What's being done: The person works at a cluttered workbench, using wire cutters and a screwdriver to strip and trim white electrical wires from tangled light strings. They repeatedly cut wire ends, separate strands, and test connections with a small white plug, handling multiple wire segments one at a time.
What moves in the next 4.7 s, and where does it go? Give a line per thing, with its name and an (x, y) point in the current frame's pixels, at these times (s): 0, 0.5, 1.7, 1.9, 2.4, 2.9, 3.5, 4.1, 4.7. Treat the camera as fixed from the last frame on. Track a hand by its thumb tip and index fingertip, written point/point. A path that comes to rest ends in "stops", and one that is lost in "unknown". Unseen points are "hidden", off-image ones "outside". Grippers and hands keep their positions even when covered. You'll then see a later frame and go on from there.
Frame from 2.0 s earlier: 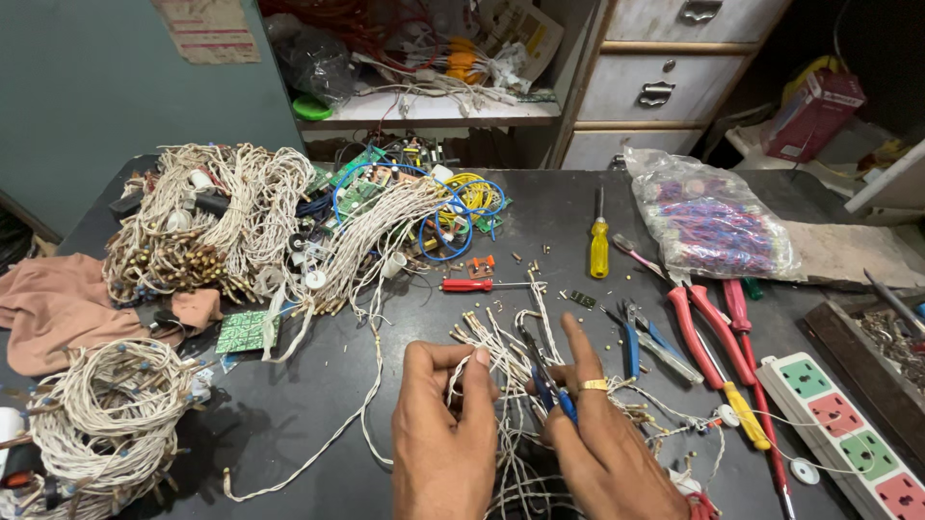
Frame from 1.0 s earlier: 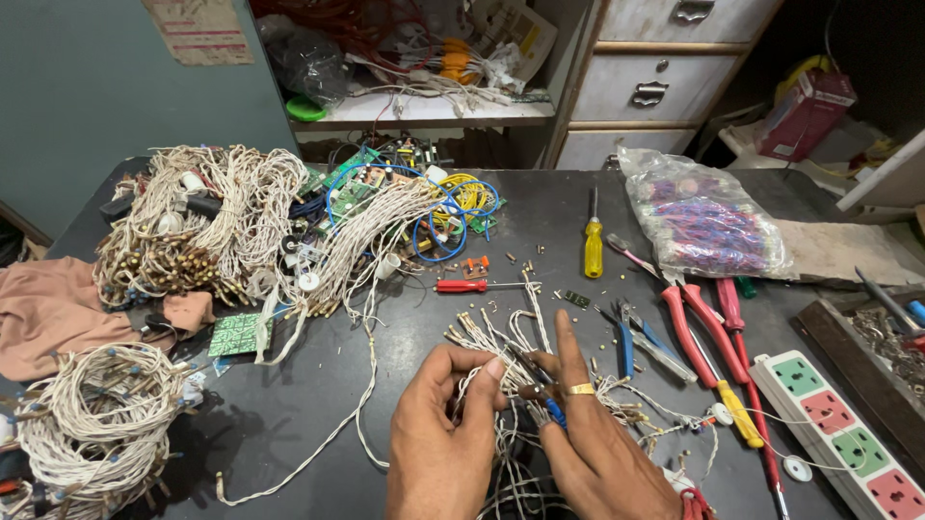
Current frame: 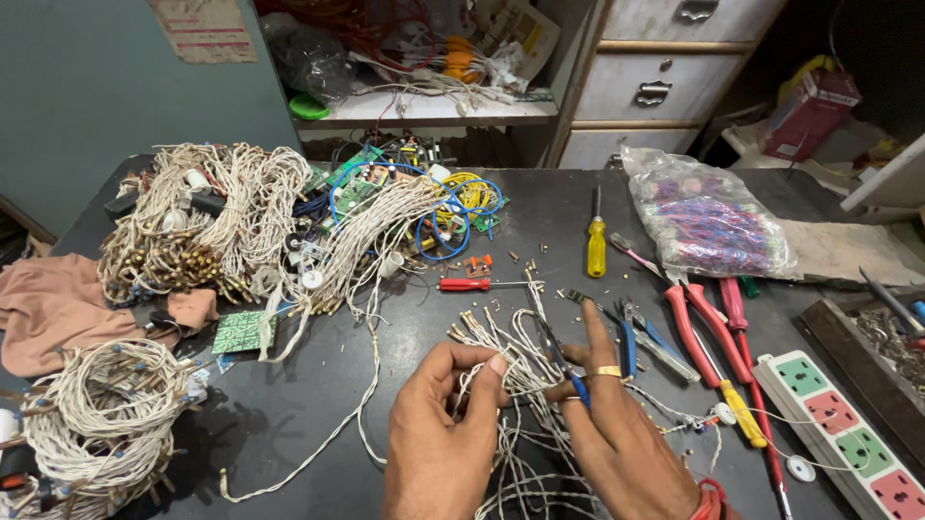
blue-handled wire stripper: (568, 370) (555, 387) (559, 383) (559, 390) (554, 391) (558, 383) (557, 379) (556, 382) (562, 395)
right hand: (575, 401)/(595, 302) (562, 418)/(564, 311) (563, 409)/(564, 307) (561, 417)/(560, 309) (561, 422)/(557, 311) (562, 413)/(563, 307) (560, 416)/(569, 302) (565, 416)/(562, 308) (564, 417)/(562, 327)

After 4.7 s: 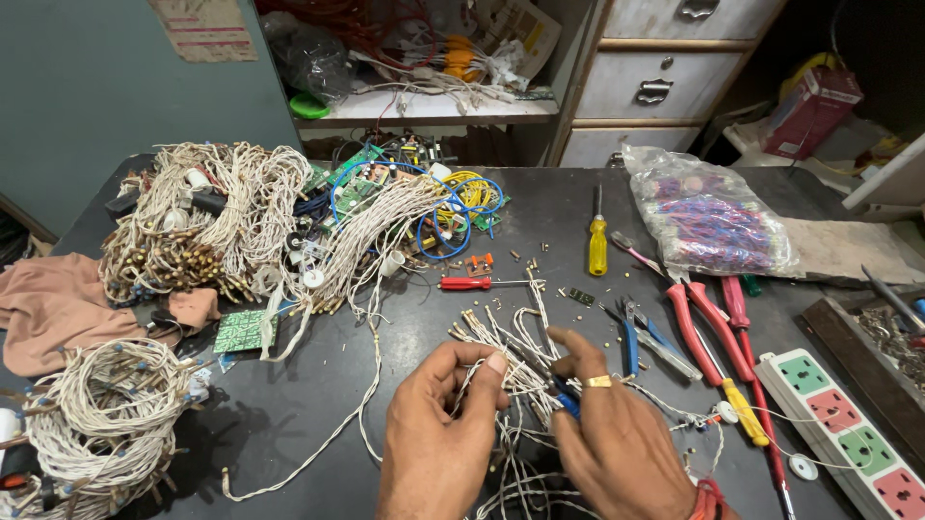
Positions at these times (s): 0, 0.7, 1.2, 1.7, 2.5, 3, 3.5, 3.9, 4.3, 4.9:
blue-handled wire stripper: (562, 393) (570, 384) (566, 388) (566, 389) (690, 315) (561, 404) (538, 424) (540, 425) (555, 391) (554, 398)
white twisted-wire light string: (525, 394) (531, 393) (530, 394) (531, 396) (539, 396) (514, 389) (505, 389) (508, 392) (522, 405) (526, 405)
left hand: (503, 357)/(499, 357) (512, 361)/(515, 360) (510, 364)/(515, 372) (510, 362)/(512, 372) (503, 356)/(504, 366) (473, 341)/(475, 350) (474, 344)/(474, 353) (480, 351)/(477, 360) (502, 359)/(500, 361) (511, 371)/(508, 361)
right hand: (564, 415)/(562, 325) (565, 398)/(558, 360) (564, 406)/(550, 360) (572, 411)/(564, 378) (653, 351)/(639, 322) (560, 449)/(554, 420) (539, 451)/(521, 379) (543, 452)/(534, 396) (567, 456)/(554, 417) (554, 423)/(563, 366)

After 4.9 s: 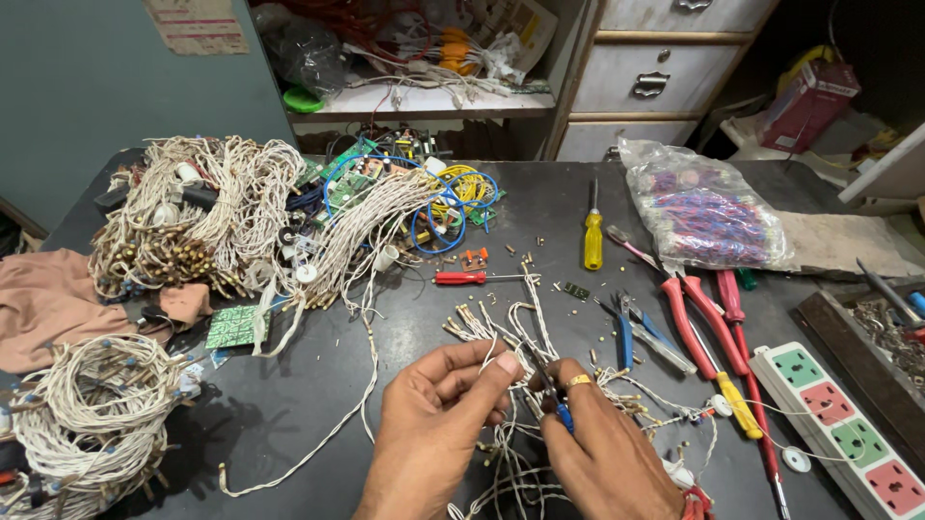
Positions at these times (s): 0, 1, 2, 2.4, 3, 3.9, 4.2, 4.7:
blue-handled wire stripper: (552, 393) (552, 401) (555, 390) (549, 388) (547, 399) (575, 391) (698, 320) (628, 342)
white twisted-wire light string: (523, 400) (521, 395) (524, 393) (521, 396) (518, 400) (539, 400) (548, 405) (539, 399)
left hand: (508, 366)/(506, 356) (504, 368)/(508, 369) (498, 367)/(507, 380) (498, 368)/(505, 380) (500, 366)/(505, 374) (524, 376)/(518, 382) (518, 377)/(518, 392) (500, 371)/(506, 376)
right hand: (552, 418)/(561, 361) (551, 421)/(557, 375) (551, 412)/(554, 343) (546, 421)/(550, 351) (546, 414)/(553, 390) (576, 414)/(569, 400) (659, 334)/(663, 336) (607, 357)/(647, 335)

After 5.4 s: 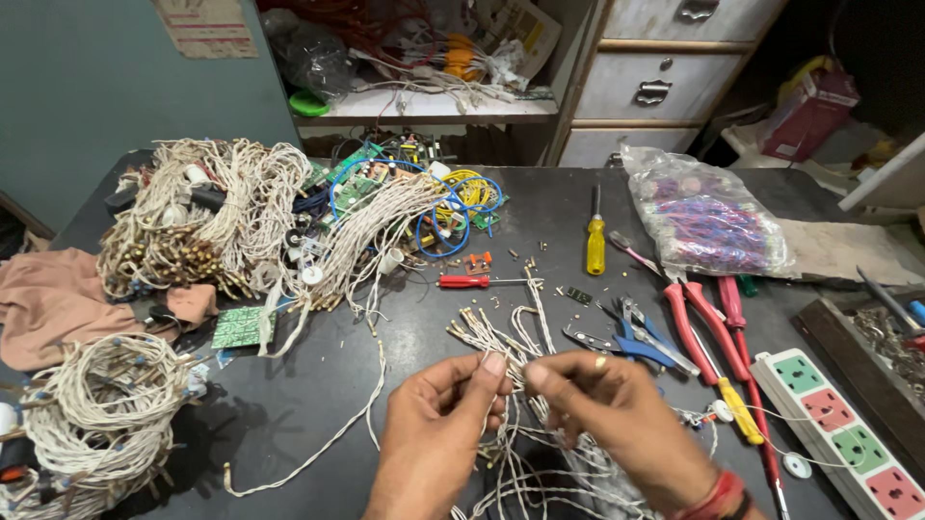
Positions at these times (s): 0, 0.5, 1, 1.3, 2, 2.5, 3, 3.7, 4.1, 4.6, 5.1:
left hand: (497, 363)/(508, 371) (500, 360)/(515, 365) (500, 358)/(513, 363) (501, 366)/(521, 363) (493, 356)/(486, 353) (503, 366)/(493, 357) (513, 362)/(506, 361) (510, 363)/(508, 355) (508, 360)/(506, 360) (509, 369)/(512, 372) (512, 364)/(512, 356)
right hand: (543, 382)/(528, 387) (525, 385)/(512, 378) (529, 379)/(511, 373) (536, 372)/(517, 375) (530, 379)/(526, 365) (528, 377)/(522, 370) (533, 378)/(525, 371) (532, 372)/(522, 372) (535, 376)/(521, 375) (533, 379)/(521, 377) (540, 372)/(524, 375)

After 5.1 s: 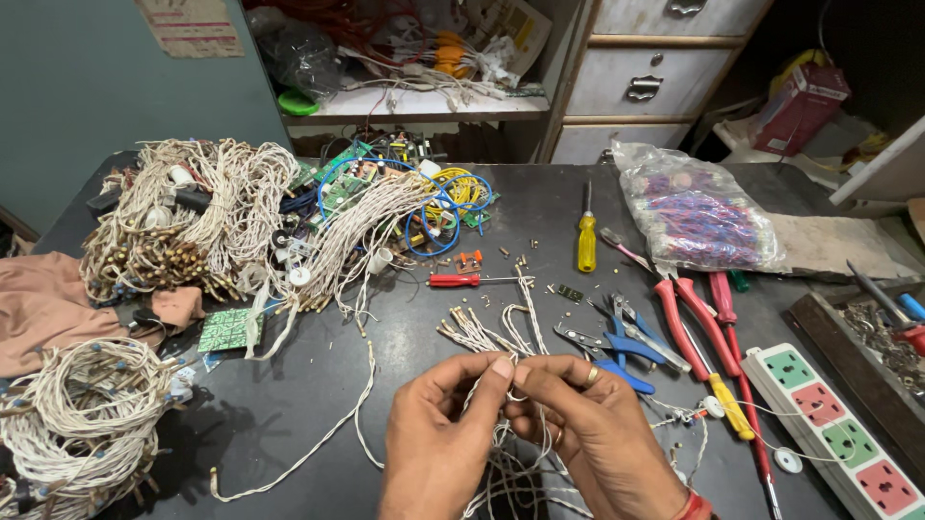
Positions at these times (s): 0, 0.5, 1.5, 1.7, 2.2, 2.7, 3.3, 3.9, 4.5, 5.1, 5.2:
left hand: (504, 368)/(504, 359) (503, 374)/(510, 377) (502, 377)/(513, 371) (503, 378)/(509, 375) (503, 376)/(512, 377) (508, 375)/(508, 366) (506, 376)/(506, 371) (502, 378)/(511, 375) (500, 377)/(501, 366) stops

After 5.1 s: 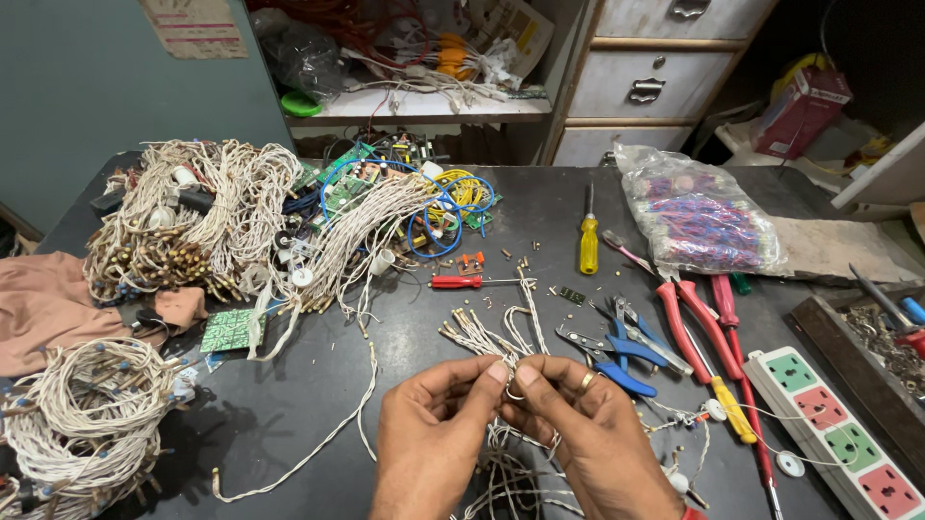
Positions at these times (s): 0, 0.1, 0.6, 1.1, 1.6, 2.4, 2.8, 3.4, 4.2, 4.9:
white twisted-wire light string: (515, 399) (513, 399) (512, 402) (513, 401) (514, 402) (515, 403) (512, 405) (535, 400) (526, 397) (536, 407)
large red-handled pliers: (691, 316) (691, 316) (691, 316) (691, 316) (691, 316) (691, 316) (691, 316) (691, 316) (697, 288) (746, 446)
pink and white toothbrush: (636, 260) (636, 260) (636, 260) (636, 260) (636, 260) (636, 260) (636, 260) (636, 260) (642, 273) (651, 304)
right hand: (532, 376)/(515, 375) (531, 378)/(514, 374) (530, 380)/(513, 376) (527, 383)/(517, 374) (532, 383)/(521, 374) (528, 385)/(523, 372) (519, 391)/(517, 377) (584, 345)/(577, 334) (688, 302)/(735, 318) (787, 475)/(766, 471)

